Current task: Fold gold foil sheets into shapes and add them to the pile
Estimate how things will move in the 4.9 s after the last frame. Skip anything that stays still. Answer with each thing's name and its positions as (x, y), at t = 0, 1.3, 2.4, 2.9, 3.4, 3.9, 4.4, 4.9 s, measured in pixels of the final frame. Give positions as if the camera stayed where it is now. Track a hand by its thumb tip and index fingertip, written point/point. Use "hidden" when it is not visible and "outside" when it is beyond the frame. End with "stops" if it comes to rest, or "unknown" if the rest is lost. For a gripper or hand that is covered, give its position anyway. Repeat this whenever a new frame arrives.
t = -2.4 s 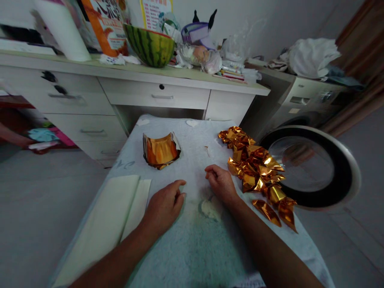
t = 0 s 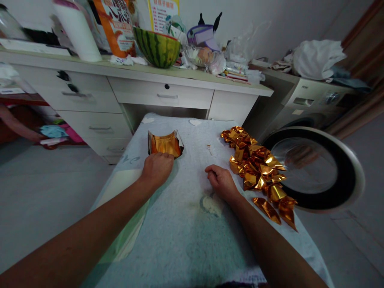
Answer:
gold foil sheet: (166, 145) (160, 144) (193, 175) (198, 187) (203, 188) (199, 192) (195, 189) (193, 182)
left hand: (167, 160)/(169, 163) (164, 154)/(163, 156) (180, 193)/(186, 188) (186, 190)/(189, 189) (184, 191)/(192, 188) (182, 189)/(178, 166) (183, 185)/(184, 182) (186, 194)/(192, 192)
right hand: (210, 174)/(204, 173) (211, 174)/(204, 173) (211, 182)/(207, 181) (210, 171)/(213, 159) (213, 167)/(214, 169) (211, 168)/(214, 170) (211, 173)/(208, 174) (211, 188)/(209, 184)

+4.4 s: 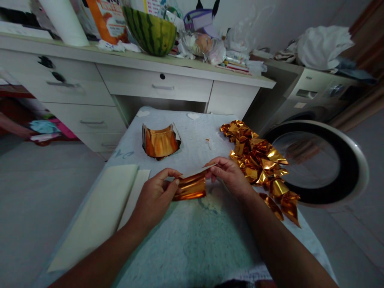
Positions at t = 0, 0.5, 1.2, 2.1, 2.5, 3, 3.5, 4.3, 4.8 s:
gold foil sheet: (191, 184) (190, 176) (189, 184) (189, 186) (190, 185) (193, 185) (192, 187) stops
left hand: (180, 180)/(181, 178) (183, 190)/(190, 187) (178, 186)/(180, 178) (176, 186)/(176, 180) (180, 183)/(180, 176) (181, 181)/(180, 186) (180, 180)/(180, 185) (176, 185)/(177, 187) (175, 185)/(177, 179)
right hand: (210, 167)/(207, 168) (210, 183)/(207, 179) (200, 177)/(200, 176) (199, 178)/(199, 173) (200, 177)/(203, 176) (202, 176)/(203, 177) (201, 175)/(204, 178) (200, 179)/(199, 169) (198, 179)/(203, 167)

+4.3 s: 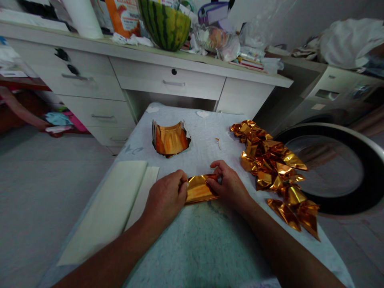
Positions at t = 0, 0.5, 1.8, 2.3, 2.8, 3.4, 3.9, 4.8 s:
gold foil sheet: (200, 189) (198, 189) (193, 192) (195, 190) (200, 190) (200, 190) (201, 183) (201, 186)
left hand: (185, 185)/(186, 188) (184, 185)/(186, 179) (187, 201)/(194, 189) (186, 204)/(194, 189) (184, 204)/(193, 192) (195, 213)/(195, 192) (191, 197)/(194, 197) (189, 177)/(189, 179)
right hand: (209, 180)/(209, 169) (207, 180)/(212, 168) (198, 195)/(198, 193) (195, 199)/(204, 185) (217, 197)/(220, 177) (216, 203)/(214, 192) unknown

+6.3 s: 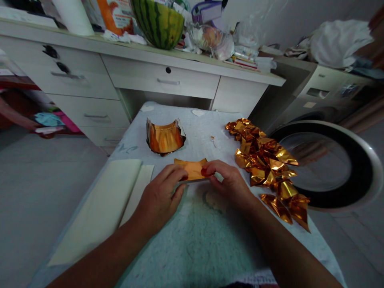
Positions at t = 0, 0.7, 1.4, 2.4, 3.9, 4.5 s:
gold foil sheet: (193, 170) (193, 179) (192, 179) (192, 179) (190, 179) (185, 180)
left hand: (182, 184)/(189, 179) (183, 189)/(183, 195) (181, 185)/(176, 192) (178, 186)/(175, 190) (177, 186)/(182, 188) (170, 190)/(176, 189)
right hand: (212, 177)/(207, 178) (205, 186)/(204, 190) (204, 181)/(208, 185) (202, 181)/(210, 185) (206, 182)/(201, 186) (185, 186)/(197, 181)

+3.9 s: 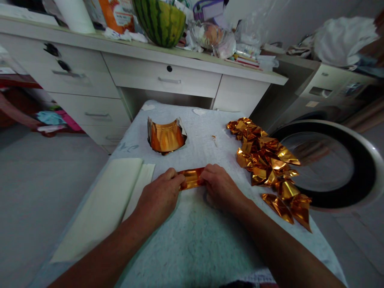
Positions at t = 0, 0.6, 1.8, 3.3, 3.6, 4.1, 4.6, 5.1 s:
gold foil sheet: (191, 178) (186, 179) (189, 179) (194, 178) (195, 182) (196, 186) (194, 187) (192, 185)
left hand: (178, 185)/(183, 187) (171, 189)/(177, 188) (176, 188)/(177, 189) (187, 191)/(192, 186) (186, 180)/(190, 182) (191, 184)/(189, 186) (189, 183)/(187, 186) (187, 180)/(186, 181)
right hand: (207, 181)/(202, 185) (186, 185)/(198, 180) (196, 182)/(204, 177) (206, 185)/(205, 188) (207, 180)/(205, 173) (210, 175)/(209, 176) (208, 176)/(211, 178) (208, 177)/(210, 175)

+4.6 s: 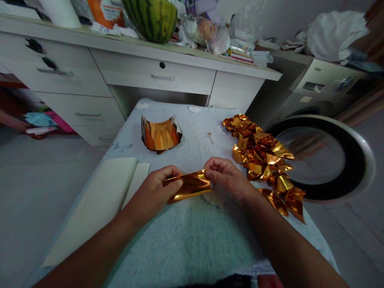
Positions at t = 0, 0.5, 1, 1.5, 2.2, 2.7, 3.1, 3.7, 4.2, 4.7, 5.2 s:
gold foil sheet: (190, 185) (188, 182) (191, 172) (186, 170) (186, 168) (188, 165) (190, 168) (189, 175) (189, 175) (189, 173) (193, 178)
left hand: (184, 180)/(183, 184) (183, 178)/(182, 179) (175, 175)/(181, 174) (175, 174)/(180, 171) (177, 171)/(179, 170) (179, 172)/(176, 160) (180, 174)/(172, 153) (181, 171)/(184, 168) (178, 167)/(183, 168) (173, 172)/(170, 169) (191, 182)/(193, 172)
right hand: (204, 173)/(207, 174) (203, 174)/(205, 172) (207, 174)/(209, 172) (209, 181)/(205, 180) (201, 182)/(199, 183) (201, 173)/(201, 163) (206, 175)/(202, 174) (202, 170)/(201, 168) (203, 170)/(197, 163) (202, 170)/(197, 164) (199, 180)/(194, 169)

